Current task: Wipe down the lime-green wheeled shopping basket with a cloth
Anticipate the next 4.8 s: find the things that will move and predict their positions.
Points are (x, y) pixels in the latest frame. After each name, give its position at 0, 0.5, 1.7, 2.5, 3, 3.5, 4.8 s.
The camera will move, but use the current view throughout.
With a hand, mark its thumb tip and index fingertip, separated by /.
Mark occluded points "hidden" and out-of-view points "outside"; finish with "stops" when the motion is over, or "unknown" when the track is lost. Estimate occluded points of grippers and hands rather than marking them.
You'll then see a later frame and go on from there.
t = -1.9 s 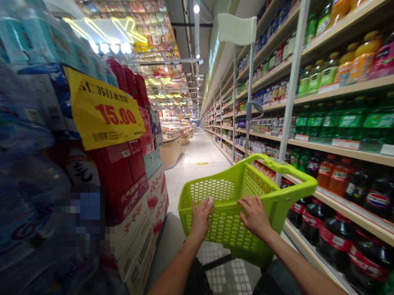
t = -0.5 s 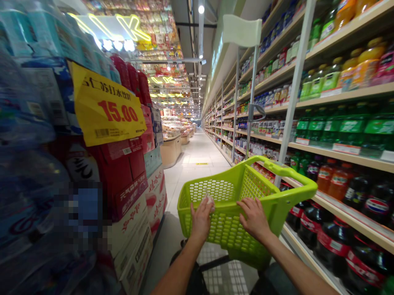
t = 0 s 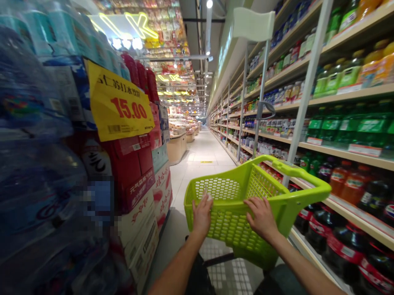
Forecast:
lime-green wheeled shopping basket: (243, 209) (245, 206) (232, 202) (234, 195) (240, 195) (243, 199) (236, 193)
small white cloth: (208, 197) (208, 204) (275, 188) (255, 194) (249, 204) (265, 209) (223, 212)
left hand: (204, 211)/(212, 202) (211, 219)/(207, 196) (192, 218)/(196, 202) (203, 224)/(206, 205) (227, 228)/(230, 212) (221, 220)/(222, 209) (215, 227)/(218, 207)
right hand: (250, 212)/(245, 202) (210, 212)/(207, 201) (288, 187)/(280, 187) (265, 196)/(257, 196) (247, 207)/(239, 196) (264, 206)/(266, 200) (230, 222)/(220, 211)

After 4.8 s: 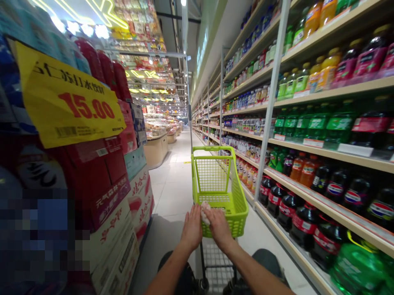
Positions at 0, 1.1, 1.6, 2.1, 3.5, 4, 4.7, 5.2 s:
small white cloth: (206, 211) (212, 241) (209, 234) (227, 235) (241, 223) (215, 212) (223, 226) (238, 209)
left hand: (198, 228)/(201, 207) (211, 231)/(215, 232) (199, 226)/(199, 220) (231, 242)/(229, 244) (221, 251)/(223, 228) (202, 252)/(202, 226) (203, 250)/(202, 225) (219, 250)/(217, 223)
right hand: (212, 220)/(203, 210) (216, 261)/(207, 239) (213, 243)/(207, 243) (233, 226)/(225, 216) (248, 234)/(236, 224) (218, 233)/(208, 226) (225, 241)/(214, 234) (243, 230)/(232, 219)

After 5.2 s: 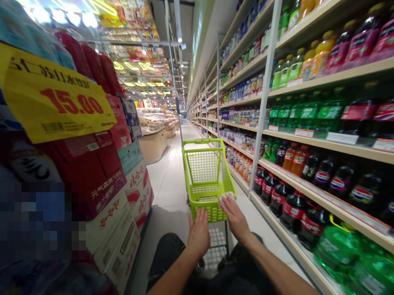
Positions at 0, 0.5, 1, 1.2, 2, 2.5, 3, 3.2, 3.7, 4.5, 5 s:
small white cloth: (227, 198) (235, 204) (228, 217) (211, 205) (213, 203) (227, 212) (235, 217) (233, 201) (229, 197) stops
left hand: (207, 235)/(207, 212) (211, 235)/(212, 213) (201, 236)/(203, 213) (193, 235)/(193, 214) (193, 232)/(194, 211) (210, 235)/(211, 212) (210, 234)/(211, 212) (207, 235)/(209, 212) (198, 221)/(199, 203) stops
right hand: (230, 217)/(220, 208) (238, 219)/(230, 208) (233, 224)/(222, 215) (217, 223)/(206, 213) (217, 222)/(208, 214) (230, 222)/(220, 214) (239, 224)/(227, 214) (240, 217)/(231, 205) (228, 204)/(220, 193) (229, 205)/(219, 195) (232, 205)/(223, 194)

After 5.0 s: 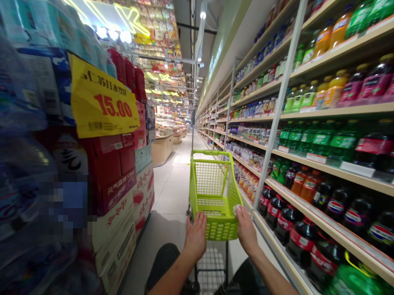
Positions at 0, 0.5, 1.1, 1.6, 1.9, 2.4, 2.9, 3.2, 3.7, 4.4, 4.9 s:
small white cloth: (237, 209) (239, 209) (219, 213) (214, 213) (233, 209) (231, 209) (224, 212) (237, 207) (230, 207) (217, 217) (206, 218)
left hand: (204, 235)/(206, 215) (205, 236)/(207, 216) (205, 234)/(207, 216) (201, 231)/(204, 214) (202, 231)/(204, 214) (202, 232)/(205, 214) (199, 234)/(203, 215) (198, 233)/(202, 215) (197, 232)/(202, 214) (207, 215)/(213, 208) (207, 217)/(210, 213)
right hand: (239, 220)/(231, 207) (242, 220)/(234, 207) (224, 224)/(215, 212) (220, 225)/(209, 213) (235, 222)/(228, 207) (235, 223)/(227, 208) (229, 224)/(221, 209) (238, 220)/(231, 205) (231, 221)/(224, 206) (227, 219)/(227, 202) (233, 230)/(225, 211)

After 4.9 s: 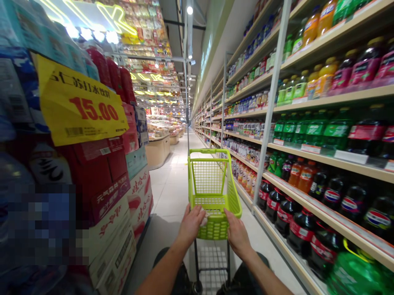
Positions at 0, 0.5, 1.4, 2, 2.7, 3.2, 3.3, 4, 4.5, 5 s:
lime-green wheeled shopping basket: (212, 194) (214, 194) (205, 198) (201, 204) (193, 206) (195, 203) (196, 202) (199, 203) (197, 201) (194, 201)
small white cloth: (204, 219) (207, 215) (235, 219) (193, 202) (179, 198) (173, 189) (173, 188) (199, 203) (198, 202) (213, 202)
left hand: (204, 217)/(207, 213) (204, 216)/(207, 215) (233, 219)/(233, 214) (192, 201)/(195, 199) (171, 195)/(178, 191) (170, 191)/(176, 186) (171, 190)/(177, 185) (191, 199)/(197, 196) (195, 200)/(199, 191) (181, 203)/(188, 194)
right hand: (232, 228)/(222, 209) (229, 228)/(223, 213) (241, 219)/(236, 219) (233, 222)/(230, 216) (235, 213)/(231, 207) (238, 211)/(234, 205) (239, 211)/(235, 204) (244, 211)/(240, 204) (203, 208)/(198, 192) (219, 206)/(212, 200)

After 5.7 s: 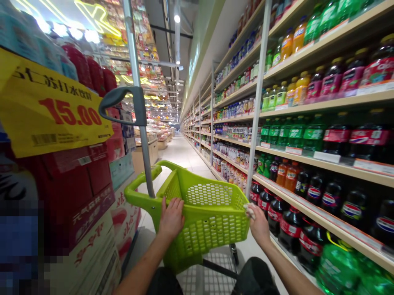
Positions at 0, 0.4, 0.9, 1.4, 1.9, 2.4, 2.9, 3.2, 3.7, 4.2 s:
small white cloth: (249, 211) (210, 223) (182, 221) (155, 232) (180, 234) (201, 217) (202, 222) (210, 224) (221, 225) (222, 216)
left hand: (183, 215)/(188, 203) (213, 223)/(214, 224) (184, 230)/(187, 231) (144, 224)/(147, 214) (161, 227)/(169, 214) (190, 224)/(196, 209) (208, 223)/(208, 222) (210, 221)/(220, 224) (206, 226)/(209, 215) (204, 229)/(206, 222)
right hand: (247, 214)/(244, 207) (213, 221)/(210, 217) (190, 233)/(179, 223) (159, 240)/(151, 240) (181, 237)/(173, 236) (205, 230)/(195, 227) (209, 231)/(203, 218) (214, 233)/(207, 222) (227, 229)/(216, 224) (230, 223)/(221, 216)

